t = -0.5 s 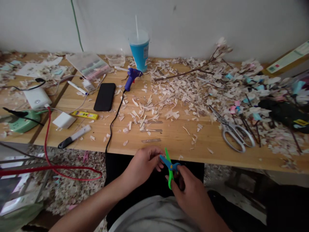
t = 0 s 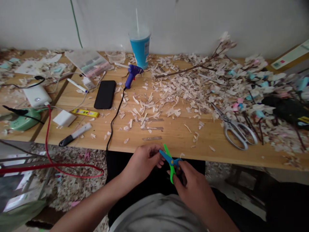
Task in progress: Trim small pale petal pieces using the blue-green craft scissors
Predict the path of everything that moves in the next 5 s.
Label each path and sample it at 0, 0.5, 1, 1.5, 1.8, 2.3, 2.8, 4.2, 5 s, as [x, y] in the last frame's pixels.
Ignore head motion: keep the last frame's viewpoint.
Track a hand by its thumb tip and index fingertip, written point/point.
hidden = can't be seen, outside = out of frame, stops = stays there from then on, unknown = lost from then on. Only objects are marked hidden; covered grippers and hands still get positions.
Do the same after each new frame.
blue-green craft scissors: [172, 162] [172, 160] [169, 161] [178, 162] [178, 180] [178, 175] [179, 174] [182, 148] [164, 191]
small pale petal piece: [161, 153] [161, 154] [157, 153] [155, 153] [119, 139] [125, 140] stops
small pale petal piece: hidden hidden hidden hidden hidden hidden hidden [163, 153] [163, 162]
left hand: [165, 155]/[168, 157] [163, 153]/[163, 157] [160, 155]/[161, 157] [157, 152]/[156, 155] [123, 141]/[125, 141] [123, 139]/[127, 139] [118, 129]/[119, 125] [161, 152]/[163, 154] [163, 160]/[162, 157]
right hand: [176, 174]/[175, 168] [178, 169]/[175, 164] [174, 172]/[172, 169] [178, 170]/[176, 170] [183, 184]/[180, 173] [181, 179]/[179, 170] [181, 178]/[179, 168] [169, 152]/[175, 140] [177, 182]/[164, 181]

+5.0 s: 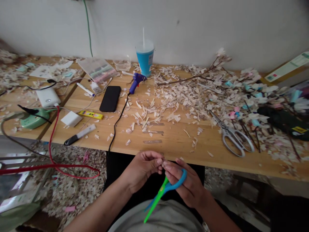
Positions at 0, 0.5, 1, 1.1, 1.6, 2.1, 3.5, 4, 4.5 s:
blue-green craft scissors: [163, 189] [166, 168] [165, 164] [165, 163] [164, 163] [166, 163] [164, 163] [165, 162] [164, 165]
small pale petal piece: [163, 163] [156, 149] [159, 153] stops
left hand: [163, 160]/[162, 158] [160, 151]/[157, 146] [162, 156]/[160, 152] [162, 156]/[160, 153] [162, 155]/[161, 155] [163, 157]/[163, 157] [161, 156]/[159, 155] [160, 155]/[159, 153] [161, 156]/[160, 153]
right hand: [175, 183]/[163, 180] [164, 181]/[166, 174] [164, 178]/[165, 170] [165, 177]/[165, 169] [164, 175]/[164, 167] [167, 174]/[166, 165] [167, 176]/[164, 167] stops

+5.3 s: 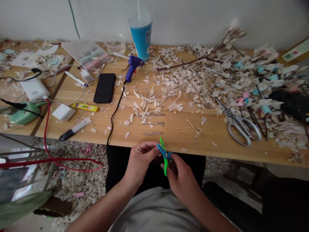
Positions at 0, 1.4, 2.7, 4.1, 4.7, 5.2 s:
small pale petal piece: [158, 146] [159, 149] [155, 149] [157, 150] [155, 152] [156, 152]

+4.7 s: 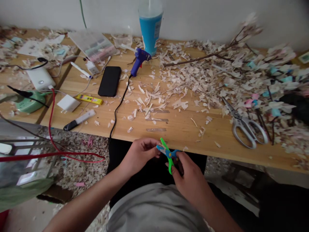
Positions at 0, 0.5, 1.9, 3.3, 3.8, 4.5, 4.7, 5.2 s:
blue-green craft scissors: [169, 155] [170, 155] [180, 156] [172, 159] [174, 155] [173, 159] [173, 158] [181, 170]
small pale petal piece: [158, 148] [159, 147] [161, 147] [160, 145] [163, 146] [160, 146] [161, 146] [132, 131]
left hand: [164, 149]/[163, 148] [163, 149]/[163, 148] [165, 147]/[162, 151] [159, 149]/[163, 153] [163, 148]/[164, 152] [160, 150]/[164, 154] [162, 148]/[163, 153] [135, 132]/[135, 134]
right hand: [175, 165]/[172, 156] [176, 165]/[173, 158] [176, 163]/[175, 163] [176, 170]/[175, 169] [180, 166]/[178, 167] [178, 170]/[177, 169] [180, 170]/[178, 170] [187, 173]/[182, 167]

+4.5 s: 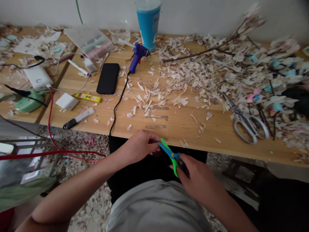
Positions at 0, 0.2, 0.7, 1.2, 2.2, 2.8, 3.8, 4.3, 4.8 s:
blue-green craft scissors: [172, 155] [173, 155] [181, 167] [181, 163] [180, 161] [183, 160] [181, 159] [178, 159] [178, 159]
small pale petal piece: [160, 143] [160, 142] [131, 129] [128, 126] stops
left hand: [160, 146]/[163, 150] [162, 145]/[162, 150] [134, 130]/[134, 131] [127, 120]/[129, 124] [136, 141]/[142, 128] [183, 114]/[184, 101] [193, 90]/[194, 83] [196, 68]/[202, 62] [199, 53]/[200, 41]
right hand: [178, 166]/[177, 166] [180, 166]/[178, 166] [187, 169]/[182, 164] [184, 165]/[180, 160] [182, 163]/[179, 158] [185, 163]/[181, 157] [185, 161]/[181, 154] [182, 160]/[179, 154] [181, 159]/[178, 153]

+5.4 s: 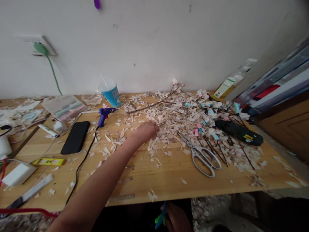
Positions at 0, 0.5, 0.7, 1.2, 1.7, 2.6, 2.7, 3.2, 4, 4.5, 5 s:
blue-green craft scissors: [161, 218] [161, 218] [161, 217] [160, 217] [162, 215] [134, 214] [134, 214] [135, 211] [131, 214] [133, 211] [133, 210]
small pale petal piece: hidden hidden hidden hidden [144, 121] [116, 200] [115, 200] [116, 200] [112, 203] stops
left hand: [155, 132]/[159, 132] [147, 121]/[153, 117] [152, 124]/[154, 123] [150, 120]/[153, 120] [147, 118]/[145, 119] [114, 202]/[117, 194] [114, 202]/[117, 193] [117, 201]/[118, 196] [115, 206]/[114, 201] [115, 203]/[116, 201] [115, 203]/[115, 200]
right hand: [166, 218]/[161, 208] [165, 219]/[162, 208] [165, 219]/[161, 207] [164, 219]/[161, 206] [165, 218]/[160, 207] outside/[135, 220] outside/[135, 221] [135, 231]/[135, 218] outside/[129, 225] outside/[132, 221] [134, 231]/[133, 222]

